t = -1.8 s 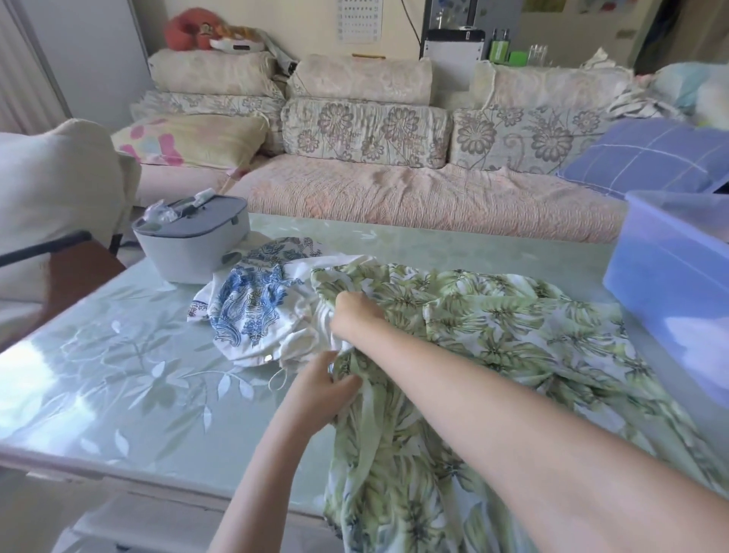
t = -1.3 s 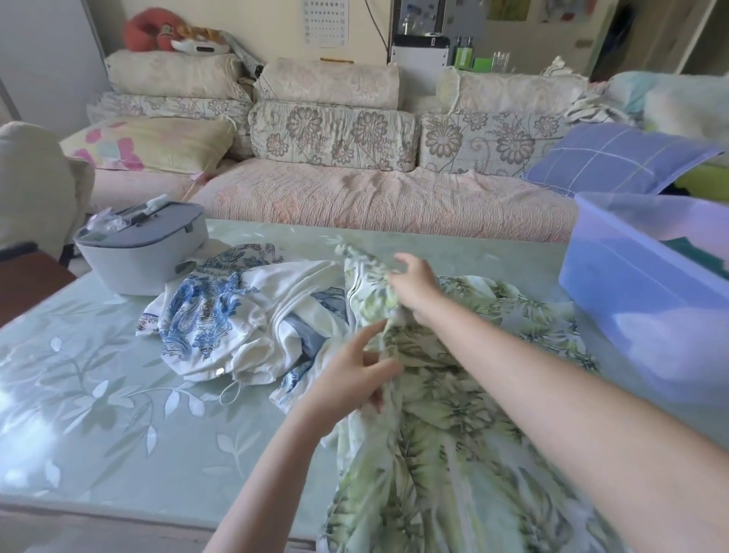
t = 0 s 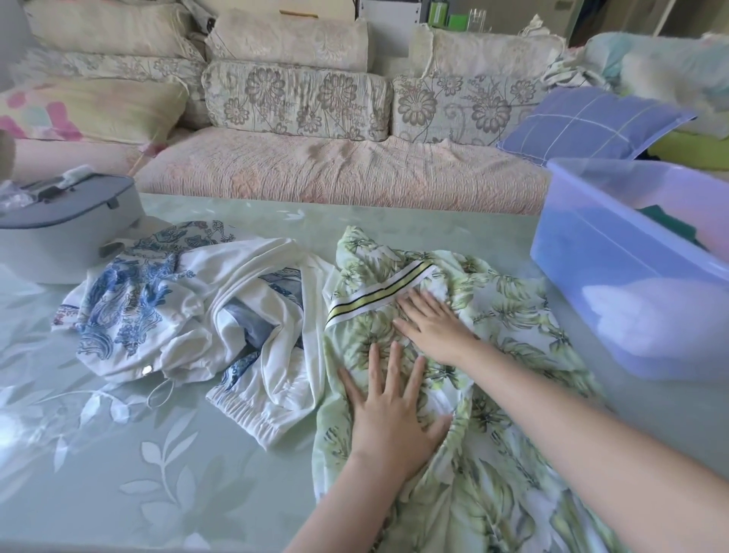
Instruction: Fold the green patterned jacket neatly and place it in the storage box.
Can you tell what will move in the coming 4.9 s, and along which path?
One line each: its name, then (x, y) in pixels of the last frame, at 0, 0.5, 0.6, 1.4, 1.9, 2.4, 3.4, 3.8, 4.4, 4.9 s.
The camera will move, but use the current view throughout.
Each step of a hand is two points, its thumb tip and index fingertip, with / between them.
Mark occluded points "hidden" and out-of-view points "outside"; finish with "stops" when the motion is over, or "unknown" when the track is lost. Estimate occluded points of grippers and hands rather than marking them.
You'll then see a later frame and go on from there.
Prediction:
green leaf-patterned jacket: (450, 393) (472, 439) (472, 439) (485, 458) (472, 444) (476, 447) (456, 403) (459, 387) (437, 378) (421, 367)
left hand: (455, 414)/(425, 347) (376, 453)/(362, 440) (400, 520)/(365, 491) outside outside outside (493, 383)/(465, 338) (508, 305)/(492, 297) (539, 317)/(521, 302) (404, 272)/(399, 272)
right hand: (395, 319)/(400, 293) (439, 409)/(450, 358) (433, 444)/(451, 382) outside/(465, 487) outside/(486, 518) outside/(507, 526) (581, 385)/(602, 377) (567, 365)/(604, 394) (573, 394)/(582, 387) (441, 405)/(416, 351)

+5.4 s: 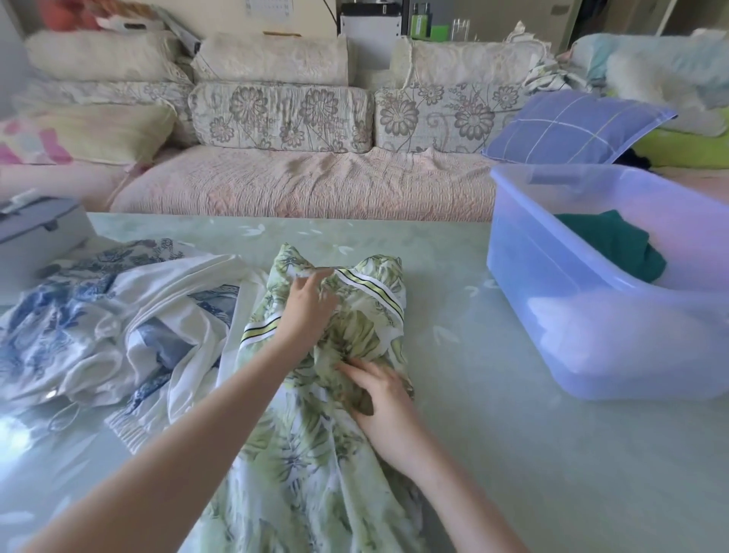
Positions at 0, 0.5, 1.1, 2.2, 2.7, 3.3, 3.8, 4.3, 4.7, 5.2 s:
green leaf-patterned jacket: (325, 399) (315, 400) (309, 480) (270, 527) (268, 537) (289, 517) (289, 519) (282, 524) (289, 516) (280, 461)
left hand: (335, 291)/(333, 266) (322, 322)/(339, 310) (285, 526)/(340, 479) outside outside outside outside outside outside (224, 517)/outside
right hand: (337, 396)/(330, 356) (299, 469)/(291, 397) (378, 517)/(371, 511) outside outside outside outside outside outside (351, 552)/outside

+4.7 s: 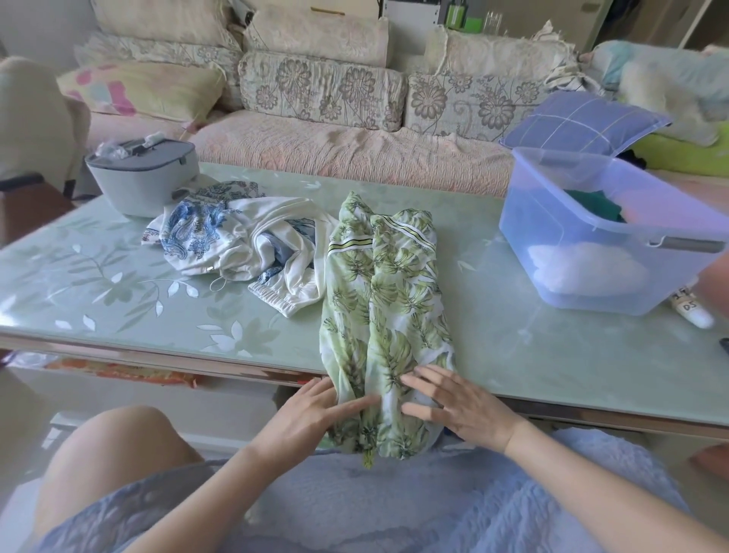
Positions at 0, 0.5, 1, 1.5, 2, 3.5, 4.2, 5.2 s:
green leaf-patterned jacket: (385, 325) (386, 291) (387, 290) (386, 292) (387, 283) (394, 281) (393, 297) (399, 299)
left hand: (317, 407)/(375, 382) (342, 330)/(337, 354) (368, 333)/(364, 293) (356, 365)/(364, 325) (345, 311)/(332, 326) (342, 294)/(335, 296) (368, 325)/(373, 294) (354, 281)/(328, 271)
right hand: (445, 397)/(398, 393) (422, 338)/(445, 360) (440, 336)/(441, 291) (419, 383)/(414, 328) (437, 321)/(437, 338) (436, 311)/(443, 314) (435, 320)/(419, 297) (437, 301)/(462, 293)

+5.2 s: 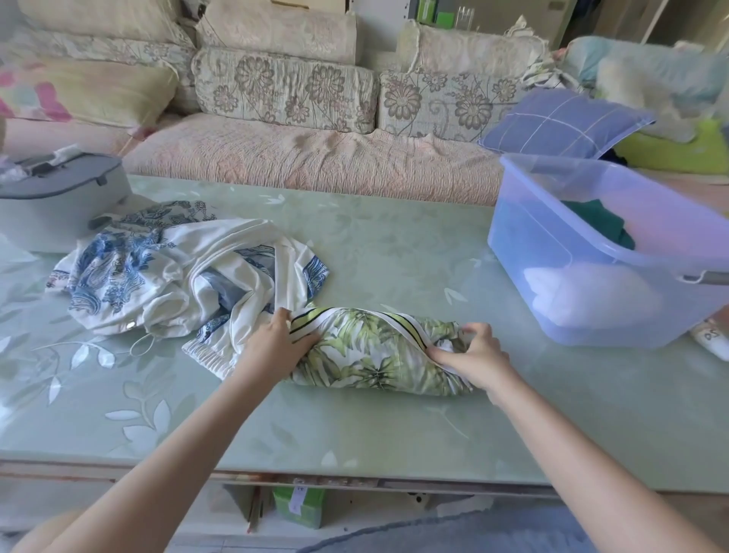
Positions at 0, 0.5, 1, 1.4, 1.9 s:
green leaf-patterned jacket: (378, 351) (378, 360) (397, 374) (409, 386) (453, 348)
left hand: (320, 331)/(289, 317) (337, 339)/(310, 290) (350, 359)/(346, 332) (360, 388)/(370, 354) (409, 357)/(412, 314)
right hand: (424, 349)/(453, 335) (422, 351)/(437, 320) (453, 373)/(459, 329) (478, 397)/(468, 357) (523, 364)/(503, 319)

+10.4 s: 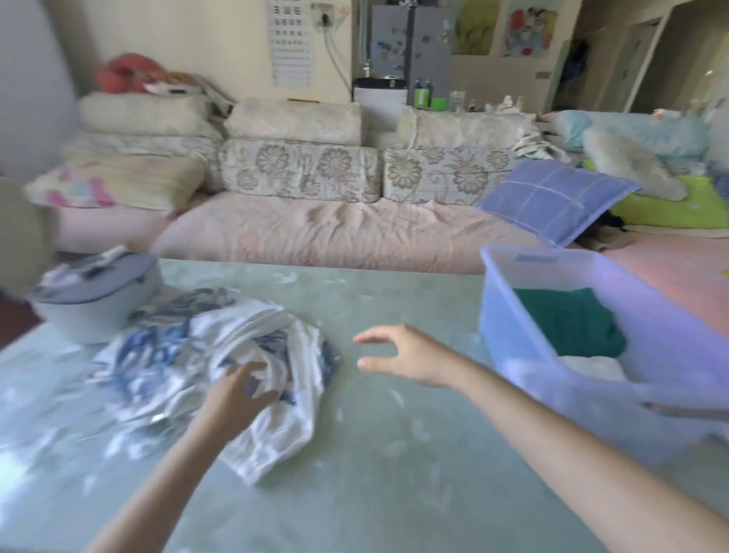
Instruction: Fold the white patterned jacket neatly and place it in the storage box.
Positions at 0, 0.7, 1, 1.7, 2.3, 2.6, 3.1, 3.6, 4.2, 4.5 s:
white jacket with blue pattern: (216, 371) (238, 369) (265, 370) (251, 401) (262, 416) (272, 423) (240, 412) (218, 415) (291, 372) (332, 396)
left hand: (273, 402)/(261, 375) (269, 428)/(281, 399) (250, 389)/(236, 344) (366, 401)/(363, 411) (312, 405)/(299, 368) (265, 386)/(276, 384) (175, 378)/(191, 371) (115, 368)/(148, 382) (193, 329)/(197, 317) (261, 329)/(258, 322)
right hand: (359, 364)/(355, 340) (395, 419)/(380, 420) (426, 418)/(407, 407) (336, 348)/(328, 364) (265, 467)/(235, 461) (360, 413)/(371, 377) (264, 387)/(259, 384) (235, 360)/(259, 353) (459, 301)/(459, 314) (445, 369)/(455, 377)

